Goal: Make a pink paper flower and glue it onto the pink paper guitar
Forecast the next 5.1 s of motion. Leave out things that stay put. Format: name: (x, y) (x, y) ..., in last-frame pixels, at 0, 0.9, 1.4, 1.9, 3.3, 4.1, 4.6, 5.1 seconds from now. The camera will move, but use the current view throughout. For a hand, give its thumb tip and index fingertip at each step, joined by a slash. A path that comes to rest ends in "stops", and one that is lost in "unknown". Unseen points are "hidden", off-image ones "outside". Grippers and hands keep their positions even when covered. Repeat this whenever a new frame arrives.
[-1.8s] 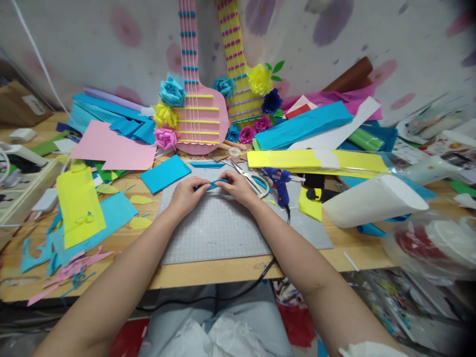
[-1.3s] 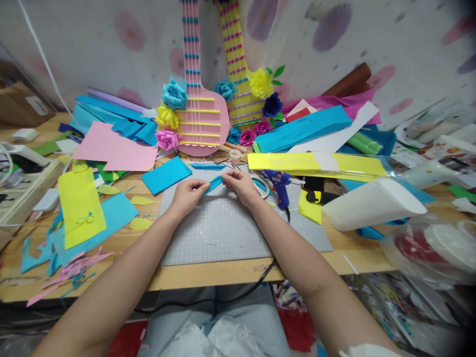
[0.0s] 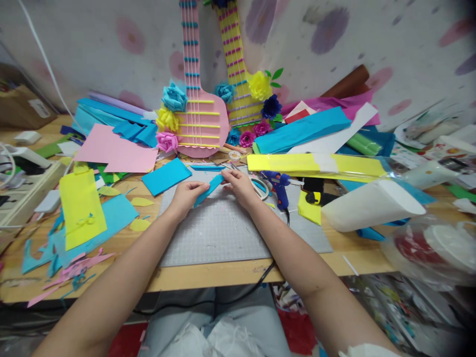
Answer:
folded blue paper strip: (210, 187) (208, 187) (207, 179) (211, 180) (206, 183) (203, 181) (199, 179) (197, 181)
left hand: (211, 185)/(210, 188) (213, 182)/(210, 185) (208, 176)/(207, 175) (210, 178)/(210, 177) (207, 177)/(205, 180) (209, 179)/(208, 179) (208, 179)/(206, 178) (205, 177)/(202, 176)
right hand: (220, 172)/(221, 178) (214, 173)/(213, 183) (211, 175)/(209, 179) (213, 175)/(215, 182) (203, 189)/(207, 192) (203, 194)/(207, 197) (202, 195)/(208, 199) (202, 197)/(209, 201)

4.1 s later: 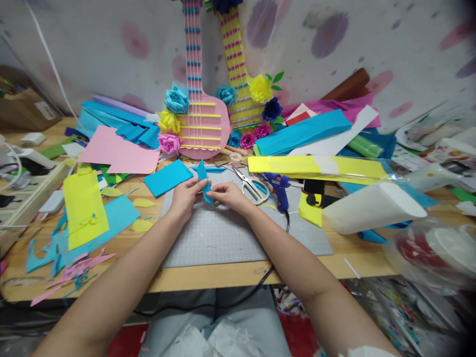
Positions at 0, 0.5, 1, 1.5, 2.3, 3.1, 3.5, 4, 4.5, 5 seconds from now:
folded blue paper strip: (205, 182) (201, 180) (199, 182) (199, 179) (201, 195) (212, 198) (214, 191) (212, 194) (223, 175) (225, 176)
folded blue paper strip: (210, 170) (210, 170) (210, 170) (210, 170) (210, 170) (210, 170) (210, 170) (210, 170) (210, 170) (221, 163)
left hand: (210, 181)/(209, 181) (210, 181)/(207, 179) (206, 178)/(204, 178) (209, 179)/(206, 177) (201, 176)/(201, 174) (207, 196)/(203, 200) (190, 184)/(184, 188) (204, 196)/(200, 197) (223, 182)/(216, 185) (212, 171)/(210, 167)
right hand: (204, 196)/(209, 198) (203, 197)/(209, 201) (203, 198)/(210, 202) (205, 192)/(206, 195) (211, 204)/(217, 207) (220, 198)/(220, 201) (225, 192)/(225, 196) (224, 193)/(225, 196) (222, 178)/(223, 182) (228, 174)/(231, 180)

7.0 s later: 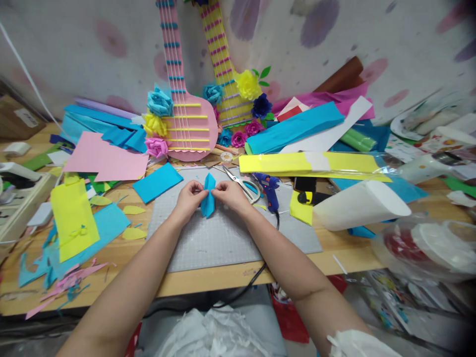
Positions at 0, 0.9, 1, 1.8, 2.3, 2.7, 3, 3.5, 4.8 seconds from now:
folded blue paper strip: (206, 196) (207, 195) (207, 196) (206, 193) (208, 195) (206, 195) (205, 195) (207, 193) (210, 187)
left hand: (210, 191)/(201, 190) (213, 192)/(204, 191) (213, 192)/(204, 191) (208, 182)/(203, 184) (210, 191)/(202, 189) (208, 191)/(200, 188) (208, 192)/(201, 188) (213, 186)/(203, 184) (219, 196)/(217, 202)
right hand: (212, 192)/(215, 196) (213, 191)/(216, 195) (213, 191)/(216, 195) (212, 189)/(217, 194) (210, 189)/(215, 192) (209, 189)/(213, 191) (209, 190)/(216, 188) (212, 187)/(219, 185) (214, 184)/(221, 174)

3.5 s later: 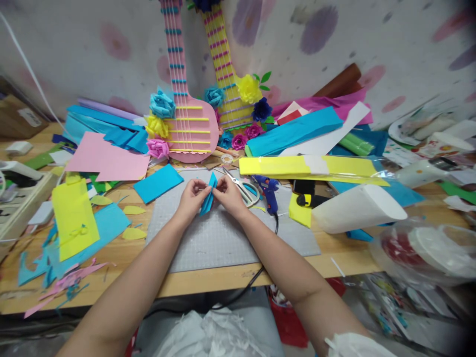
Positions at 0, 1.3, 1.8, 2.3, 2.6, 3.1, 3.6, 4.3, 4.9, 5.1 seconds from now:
left hand: (213, 187)/(204, 185) (219, 197)/(218, 203) (217, 193)/(215, 199) (217, 196)/(216, 202) (218, 195)/(216, 199) (218, 194)/(215, 197) (217, 196)/(216, 204) (215, 192)/(213, 201) (213, 187)/(216, 195) (207, 181)/(216, 192)
right hand: (212, 189)/(219, 187) (214, 185)/(221, 176) (212, 184)/(216, 182) (211, 186)/(214, 188) (211, 188)/(215, 188) (212, 185)/(217, 187) (213, 188)/(213, 185) (211, 189)/(217, 187) (217, 179)/(219, 183) (216, 180)/(218, 182)

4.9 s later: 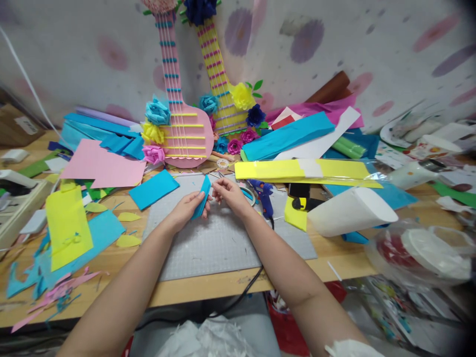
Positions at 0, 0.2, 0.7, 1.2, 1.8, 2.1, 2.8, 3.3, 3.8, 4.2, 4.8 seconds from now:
folded blue paper strip: (202, 197) (201, 197) (203, 199) (207, 197) (211, 189) (209, 193) (208, 198) (208, 196) (210, 200) (211, 200) (205, 199)
folded blue paper strip: (202, 197) (199, 197) (200, 199) (203, 198) (195, 192) (182, 192) (198, 200) (197, 199) (207, 200) (209, 200) (203, 199)
left hand: (208, 193)/(212, 201) (202, 187)/(212, 197) (206, 193)/(209, 199) (205, 191)/(200, 191) (193, 189)/(189, 190) (184, 189)/(185, 184) (205, 195)/(204, 190) (201, 192)/(203, 188) (206, 192)/(210, 188) (208, 194)/(204, 192) (206, 191)/(198, 190)
right hand: (212, 185)/(214, 188) (211, 186)/(213, 188) (208, 192)/(210, 195) (212, 190)/(215, 193) (217, 184)/(220, 186) (216, 186)/(220, 186) (206, 195)/(207, 195) (210, 189)/(216, 183) (212, 192)/(216, 187) (210, 193)/(212, 189) (207, 195)/(213, 191)

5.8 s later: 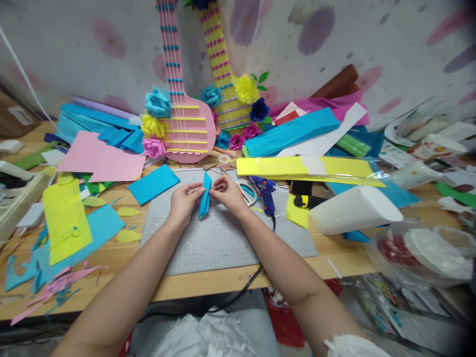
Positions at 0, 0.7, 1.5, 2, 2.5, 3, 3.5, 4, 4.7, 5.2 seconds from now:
folded blue paper strip: (205, 195) (203, 194) (210, 191) (210, 190) (209, 186) (211, 189) (211, 193) stops
folded blue paper strip: (204, 195) (202, 194) (209, 191) (209, 190) (209, 186) (210, 189) (211, 193) stops
left hand: (208, 189)/(203, 185) (209, 190)/(202, 185) (214, 198)/(217, 201) (213, 199)/(220, 204) (215, 197)/(215, 204) (215, 197)/(214, 205) (217, 198)/(217, 206) (217, 203)/(214, 207) (208, 209)/(208, 215) (199, 204)/(196, 207)
right hand: (210, 191)/(216, 185) (208, 191)/(215, 185) (214, 182)/(217, 184) (214, 182)/(219, 186) (209, 185)/(214, 194) (205, 188)/(212, 196) (207, 184)/(207, 190) (216, 176)/(211, 185) (223, 172)/(214, 182) (223, 171)/(213, 179)

